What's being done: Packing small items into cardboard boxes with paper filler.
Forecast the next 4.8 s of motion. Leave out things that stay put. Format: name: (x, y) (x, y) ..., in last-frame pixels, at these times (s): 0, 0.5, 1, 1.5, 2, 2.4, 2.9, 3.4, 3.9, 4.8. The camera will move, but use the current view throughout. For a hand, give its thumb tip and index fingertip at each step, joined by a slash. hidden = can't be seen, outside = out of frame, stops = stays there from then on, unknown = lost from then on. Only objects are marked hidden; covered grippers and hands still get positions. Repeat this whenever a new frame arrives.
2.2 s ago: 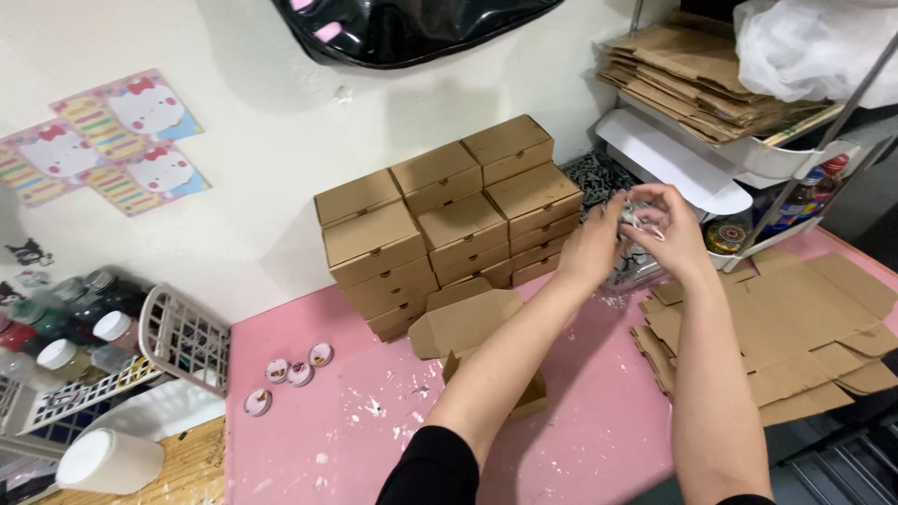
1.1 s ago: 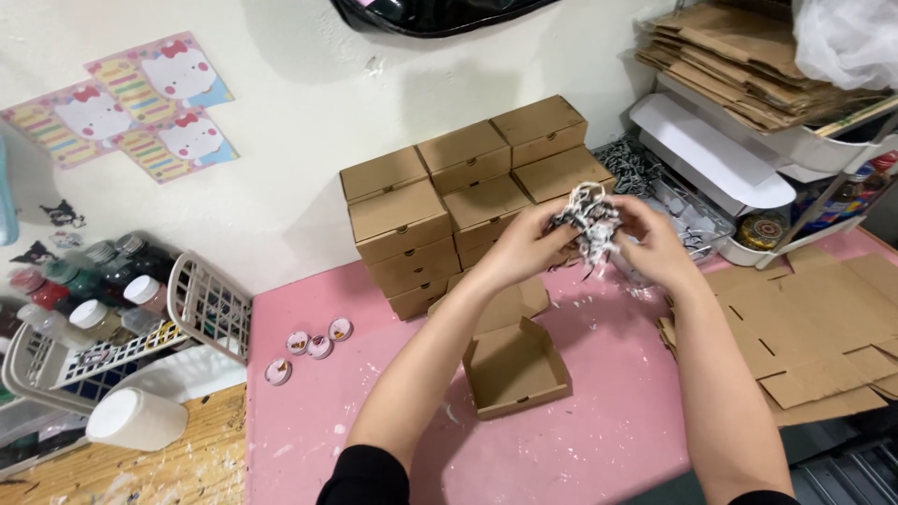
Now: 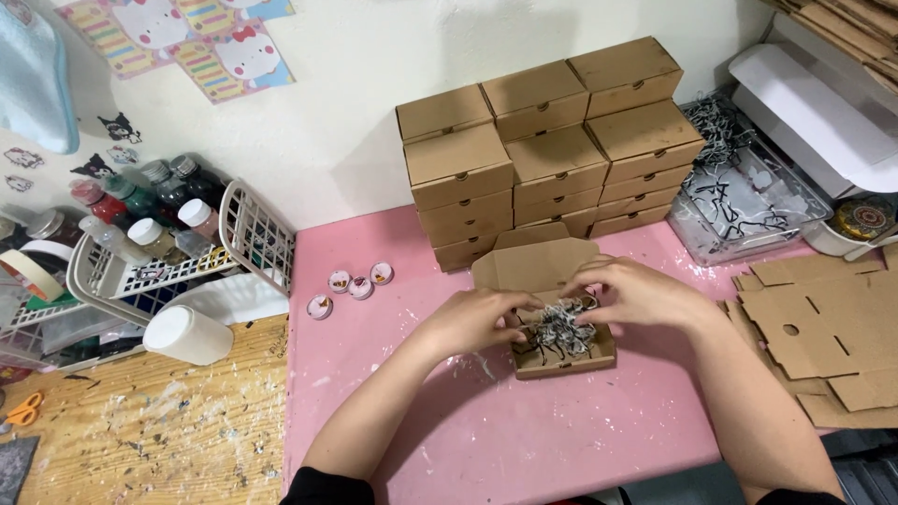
small clear plastic bag: hidden hidden hidden hidden hidden hidden (718, 171) (735, 177) (772, 177) (523, 265)
left hand: (522, 348)/(534, 310) (534, 327)/(535, 308) (532, 326)/(535, 298) (547, 343)/(547, 325) (559, 335)/(551, 324) (560, 341)/(556, 321) (563, 332)/(561, 306) (564, 331)/(561, 303) (562, 317)/(557, 285) (499, 266)/(506, 256)
right hand: (576, 323)/(567, 298) (553, 310)/(550, 299) (566, 321)/(556, 310) (726, 168)/(723, 157) (680, 211)/(707, 192) (688, 184)/(698, 176) (722, 165)/(722, 155) (754, 154)/(768, 125) (816, 146)/(822, 149) (552, 249)/(545, 232)

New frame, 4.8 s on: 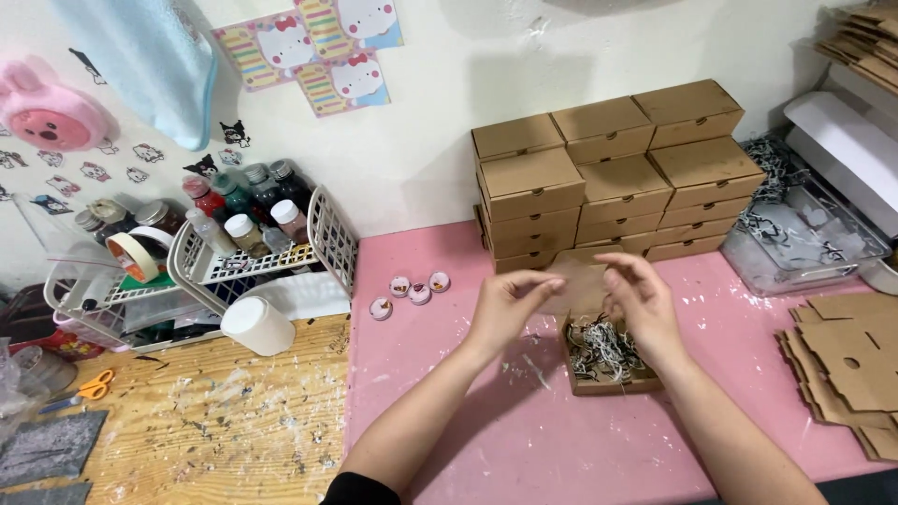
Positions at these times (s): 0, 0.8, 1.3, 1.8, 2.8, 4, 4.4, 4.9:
small clear plastic bag: (578, 292) (554, 321) (544, 352) (535, 299) (399, 274) (541, 351) (536, 354) (537, 362)
small round pink container: (439, 282) (439, 282) (439, 282) (451, 284) (478, 289) (563, 298) (555, 311) (543, 373)
left hand: (557, 289)/(563, 281) (555, 303)/(554, 260) (548, 324)/(552, 308) (505, 282)/(502, 281) (411, 235)/(405, 231) (537, 335)/(544, 328) (543, 340)/(544, 330) (544, 341)/(547, 331)
right hand: (607, 279)/(600, 262) (585, 315)/(584, 305) (574, 328)/(569, 319) (554, 347)/(556, 351) (481, 309)/(478, 284) (586, 312)/(573, 279) (576, 320)/(561, 296) (572, 324)/(560, 311)

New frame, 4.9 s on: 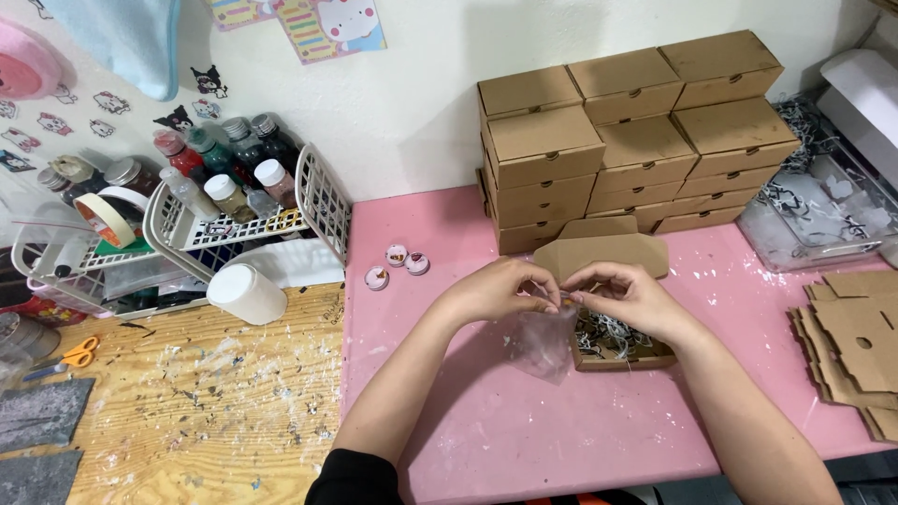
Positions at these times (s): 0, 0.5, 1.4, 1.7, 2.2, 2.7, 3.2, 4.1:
brown cardboard mailer box: (617, 309) (617, 309) (617, 309) (607, 316) (602, 316) (597, 316) (593, 312) (612, 325)
small clear plastic bag: (543, 338) (542, 318) (623, 275) (606, 333) (604, 331) (605, 324) (597, 340) (604, 349)
small round pink container: (551, 351) (546, 325) (649, 292) (630, 339) (625, 343) (634, 325) (616, 344) (628, 358)
left hand: (552, 317)/(555, 306) (553, 294)/(552, 289) (548, 284)/(546, 265) (568, 385)/(559, 289) (608, 404)/(618, 358) (579, 364)/(564, 356) (586, 377)/(586, 351) (580, 394)/(567, 306)
right hand: (581, 299)/(568, 285) (576, 306)/(568, 274) (665, 288)/(653, 258) (635, 332)/(608, 307) (625, 336)/(606, 313) (640, 313)/(616, 290) (616, 344)/(597, 316) (655, 321)/(667, 299)

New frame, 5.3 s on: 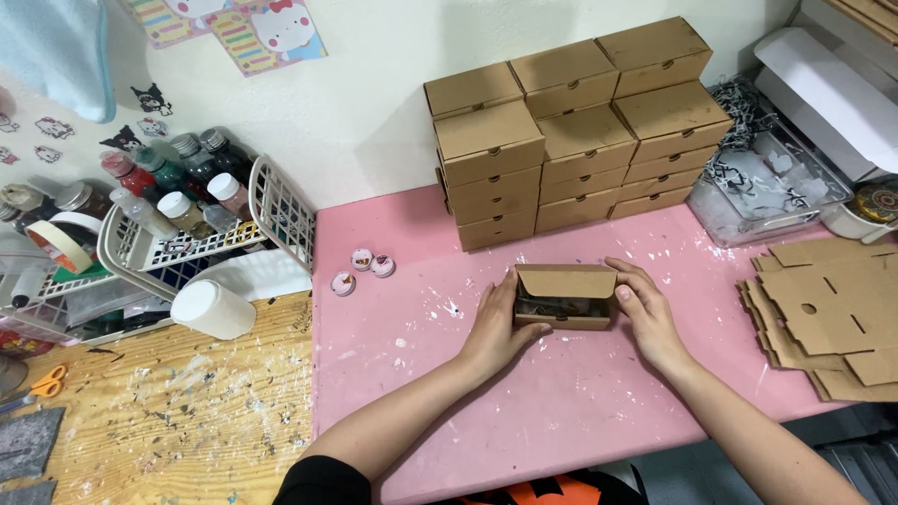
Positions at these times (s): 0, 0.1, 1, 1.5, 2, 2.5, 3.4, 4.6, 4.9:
brown cardboard mailer box: (564, 297) (565, 298) (557, 292) (571, 275) (625, 124) (582, 112) (592, 112) stops
brown cardboard mailer box: (836, 299) (836, 299) (836, 299) (836, 299) (836, 299) (836, 299) outside (577, 335) (583, 327)
left hand: (551, 331)/(512, 267) (551, 330)/(512, 269) (544, 323)/(522, 278) (553, 328)/(534, 271) (494, 190)/(421, 138) (489, 162)/(431, 123) (752, 379)/(768, 327) (523, 333)/(516, 265) (517, 326)/(503, 263)
right hand: (618, 286)/(601, 279) (612, 289)/(603, 278) (592, 310)/(586, 286) (618, 287)/(610, 273) (657, 156)/(675, 122) (602, 140)/(623, 100) (760, 295)/(808, 278) (624, 299)/(666, 252) (631, 276)/(635, 249)

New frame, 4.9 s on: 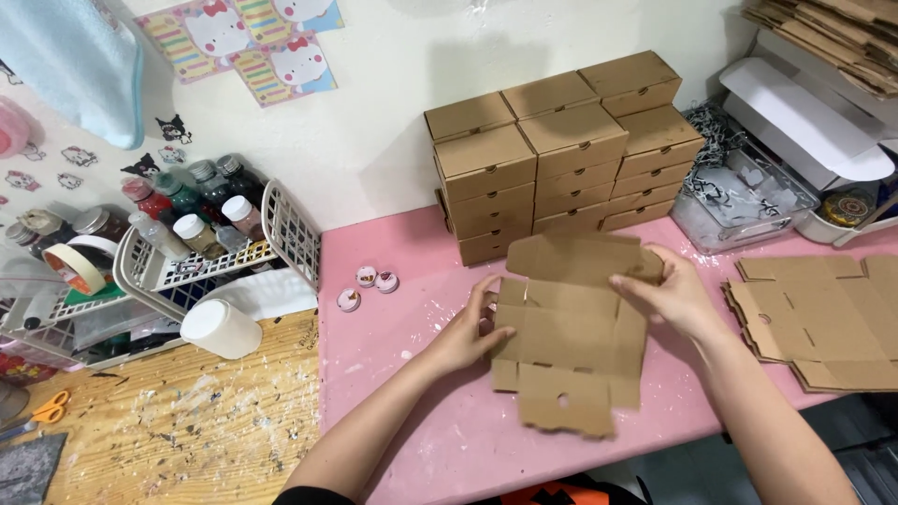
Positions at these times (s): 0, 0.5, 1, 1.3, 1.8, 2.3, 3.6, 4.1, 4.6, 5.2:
brown cardboard mailer box: (572, 330) (561, 324) (556, 327) (547, 317) (544, 321) (541, 321) (535, 308) (535, 310) (550, 306) (557, 303)
left hand: (511, 333)/(496, 274) (509, 397)/(510, 291) (519, 359)/(505, 336) (522, 358)/(509, 302) (521, 355)/(509, 301) (532, 378)/(518, 296) (522, 370)/(508, 351) (526, 369)/(513, 356) (531, 362)/(530, 334) (537, 360)/(536, 332)
right hand: (616, 283)/(620, 259) (582, 267)/(582, 250) (570, 273)/(569, 258) (604, 280)/(607, 260) (607, 372)/(568, 282) (551, 363)/(540, 289) (558, 361)/(561, 344) (561, 368)/(562, 353) (730, 176)/(746, 164) (702, 199)/(700, 192)

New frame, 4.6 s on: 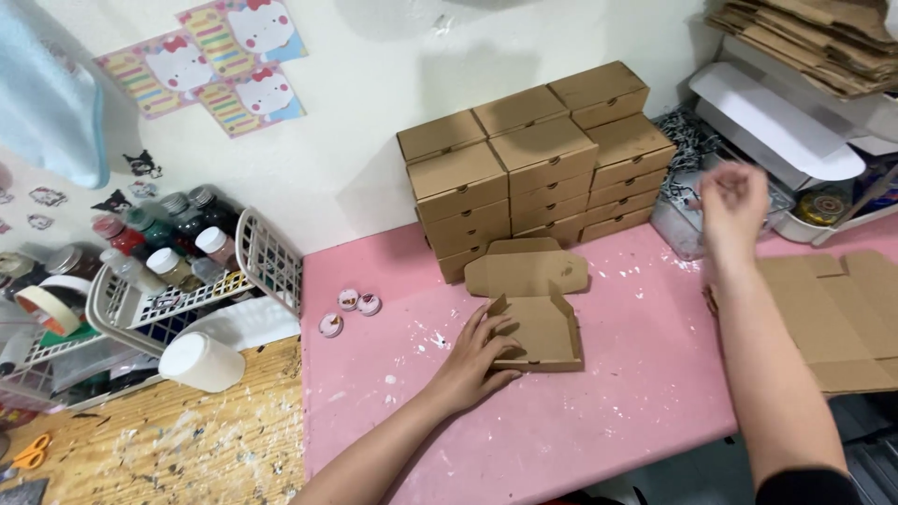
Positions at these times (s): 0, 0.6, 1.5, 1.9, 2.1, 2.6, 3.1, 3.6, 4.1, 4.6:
brown cardboard mailer box: (535, 320) (541, 316) (573, 316) stops
bunch of black and white shredded paper: hidden hidden (728, 186) (736, 175) (708, 172) (694, 141) (576, 265) (561, 311) (566, 327) (573, 323)
left hand: (517, 378)/(515, 349) (523, 376)/(521, 347) (718, 213)/(709, 167) (733, 166)/(735, 156) (715, 155)/(722, 143) (683, 134)/(697, 121) (580, 254)/(576, 243) (548, 296)/(547, 291) (559, 320)/(557, 302) (557, 346)/(546, 339)
right hand: (704, 181)/(719, 169) (682, 203)/(679, 196) (746, 185)/(739, 165) (714, 209)/(733, 142) (711, 219)/(712, 205) (730, 229)/(719, 188) (606, 271)/(592, 254) (581, 312)/(572, 299) (594, 349)/(588, 323) (613, 275)/(597, 279)

